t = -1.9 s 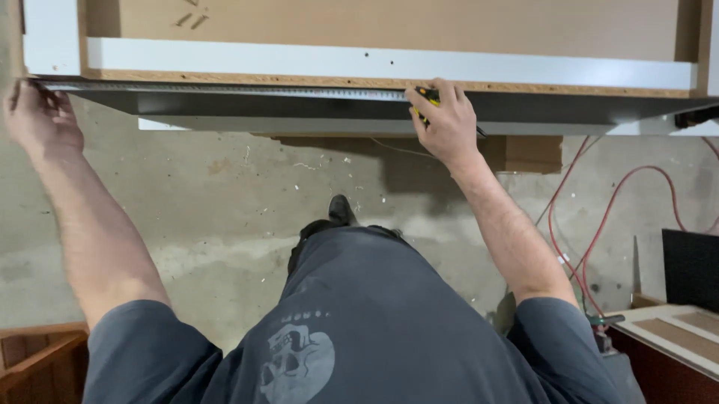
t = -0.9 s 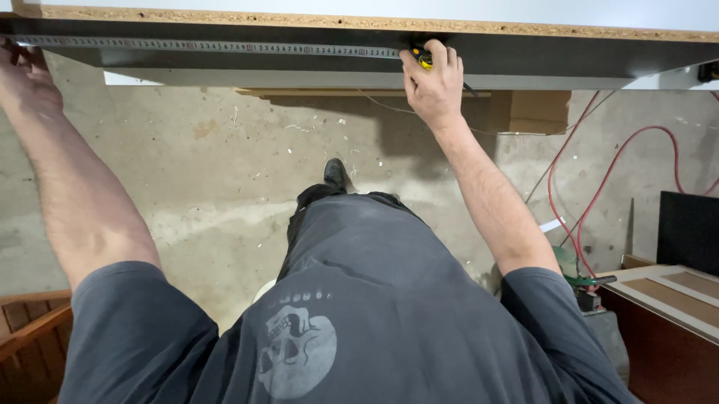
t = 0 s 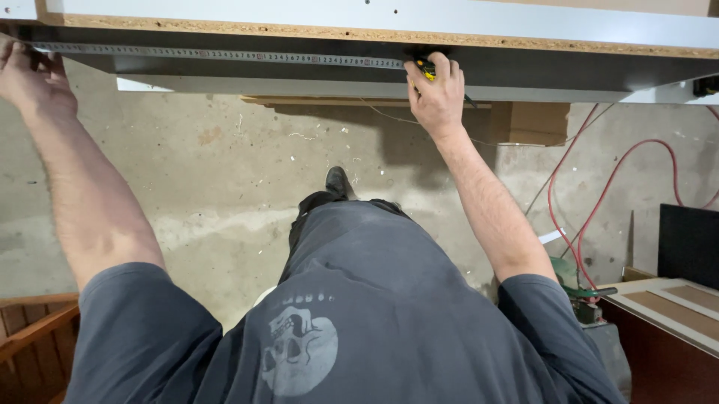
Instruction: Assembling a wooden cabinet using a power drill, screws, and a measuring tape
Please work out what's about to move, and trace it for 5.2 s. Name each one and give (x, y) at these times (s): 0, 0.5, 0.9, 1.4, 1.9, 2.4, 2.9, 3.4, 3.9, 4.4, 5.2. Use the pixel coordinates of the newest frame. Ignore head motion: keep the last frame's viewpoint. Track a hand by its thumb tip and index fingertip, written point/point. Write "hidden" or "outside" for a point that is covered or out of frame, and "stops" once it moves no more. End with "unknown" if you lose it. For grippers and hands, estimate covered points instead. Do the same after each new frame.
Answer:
left hand: (16, 49)/(13, 41) (15, 48)/(13, 38) (19, 50)/(11, 40) (20, 50)/(13, 41) (20, 51)/(13, 40) (20, 50)/(11, 39) (22, 52)/(10, 40) (23, 51)/(13, 39) (23, 51)/(11, 39) (29, 53)/(12, 38) (30, 55)/(15, 39)

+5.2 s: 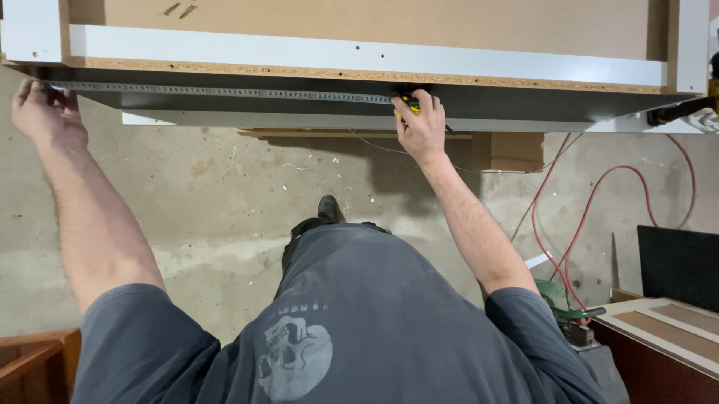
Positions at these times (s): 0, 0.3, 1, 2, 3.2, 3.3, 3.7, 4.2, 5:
yellow and black tape measure: (410, 104) (410, 105) (471, 83) (504, 15) (496, 93) (474, 75) (487, 54) (432, 44) (412, 45)
left hand: (44, 95)/(30, 80) (44, 94)/(32, 81) outside (23, 46)/(13, 40) (181, 65)/(170, 44) (210, 60)/(202, 40) (236, 43)/(246, 33) (192, 35)/(191, 33) (172, 33)/(169, 34)
right hand: (400, 108)/(395, 100) (400, 108)/(396, 100) (460, 87)/(458, 71) (488, 22)/(488, 6) (482, 100)/(481, 85) (478, 97)/(478, 81) (483, 71)/(482, 54) (419, 51)/(418, 35) (398, 44)/(396, 41)

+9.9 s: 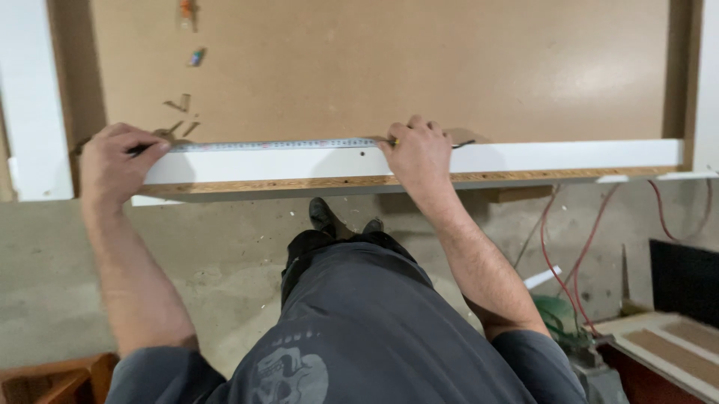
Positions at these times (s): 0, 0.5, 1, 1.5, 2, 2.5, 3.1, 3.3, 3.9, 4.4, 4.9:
yellow and black tape measure: (395, 141) (422, 123) (406, 71) (389, 70) (373, 70) (278, 84) (388, 64) (396, 64) (365, 70) (441, 72) (477, 72)
short blue pencil stub: (197, 56) (197, 56) (197, 56) (197, 56) (197, 56) (203, 63) (186, 18) hidden hidden hidden hidden
left hand: (166, 144)/(162, 141) (186, 125)/(184, 119) (197, 69)/(194, 63) (179, 69)/(177, 60) (351, 73)/(353, 67) (354, 70)/(343, 58) (332, 70)/(332, 66) (326, 68)/(330, 63) (350, 71)/(355, 72) stops
right hand: (378, 142)/(394, 139) (406, 140)/(407, 122) (397, 77)/(397, 63) (374, 76)/(371, 62) (358, 74)/(361, 65) (209, 59)/(210, 58) (217, 15)/(200, 15) (200, 14)/(209, 26) (354, 39)/(354, 44) (447, 71)/(453, 61) (470, 77)/(489, 65)

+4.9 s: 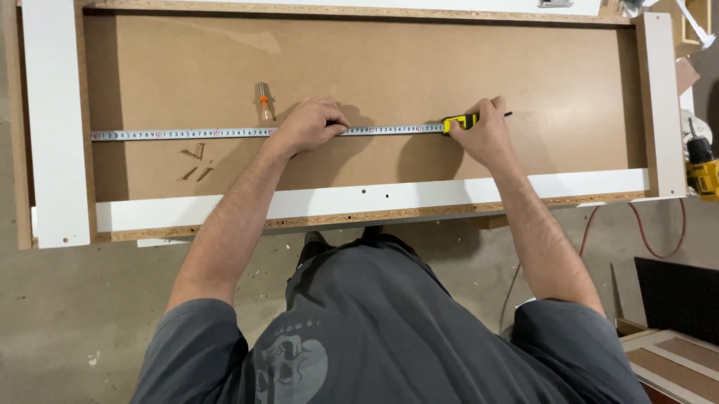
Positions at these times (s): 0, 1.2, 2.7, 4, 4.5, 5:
yellow and black tape measure: (461, 123) (463, 122) (462, 95) (449, 52) (470, 53) (457, 57)
short blue pencil stub: hidden (374, 135) (463, 82) hidden hidden (363, 64)
left hand: (347, 129)/(349, 127) (343, 132)/(345, 130) (349, 95)/(351, 98) (337, 56)/(341, 58) (338, 62)/(341, 62) (332, 63)/(339, 63)
right hand: (454, 127)/(471, 116) (366, 139)/(367, 134) (452, 103)/(452, 90) (438, 58)/(437, 47) (424, 54)/(411, 40) (359, 68)/(360, 67)

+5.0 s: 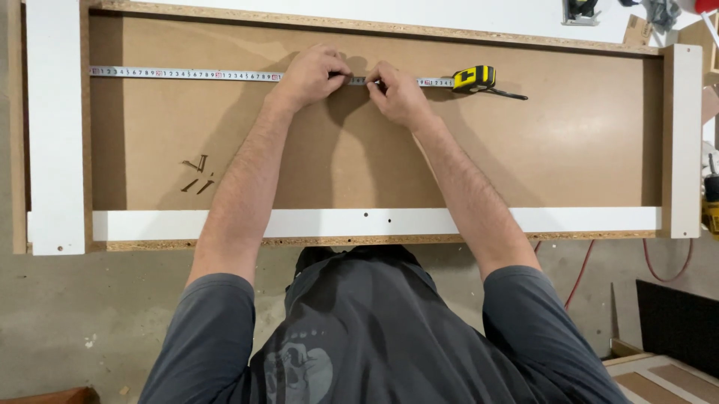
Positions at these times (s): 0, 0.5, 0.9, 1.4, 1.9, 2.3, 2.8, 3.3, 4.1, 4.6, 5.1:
yellow and black tape measure: (473, 79) (472, 78) (473, 78) (474, 78) (527, 95) (525, 124) (559, 121) (559, 121) (559, 121) hidden hidden
short blue pencil stub: (374, 82) (373, 82) (373, 82) hidden hidden hidden (563, 84) (563, 84) hidden hidden hidden
yellow cordless drill: (711, 209) (711, 209) (711, 209) (711, 209) (711, 209) (711, 209) (711, 209) (711, 209) outside outside outside
left hand: (342, 76)/(349, 77) (344, 76)/(350, 77) (340, 78)/(352, 78) (353, 73)/(359, 74) (479, 85)/(465, 82) (526, 130)/(535, 114) (508, 226)/(520, 215) (615, 268)/(622, 258) outside outside outside
right hand: (370, 85)/(371, 84) (369, 83)/(371, 83) (371, 84)/(371, 84) (465, 71)/(475, 69) (539, 88)/(547, 86) (530, 102)/(533, 106) (601, 125)/(614, 106) (653, 228)/(676, 227) outside outside outside

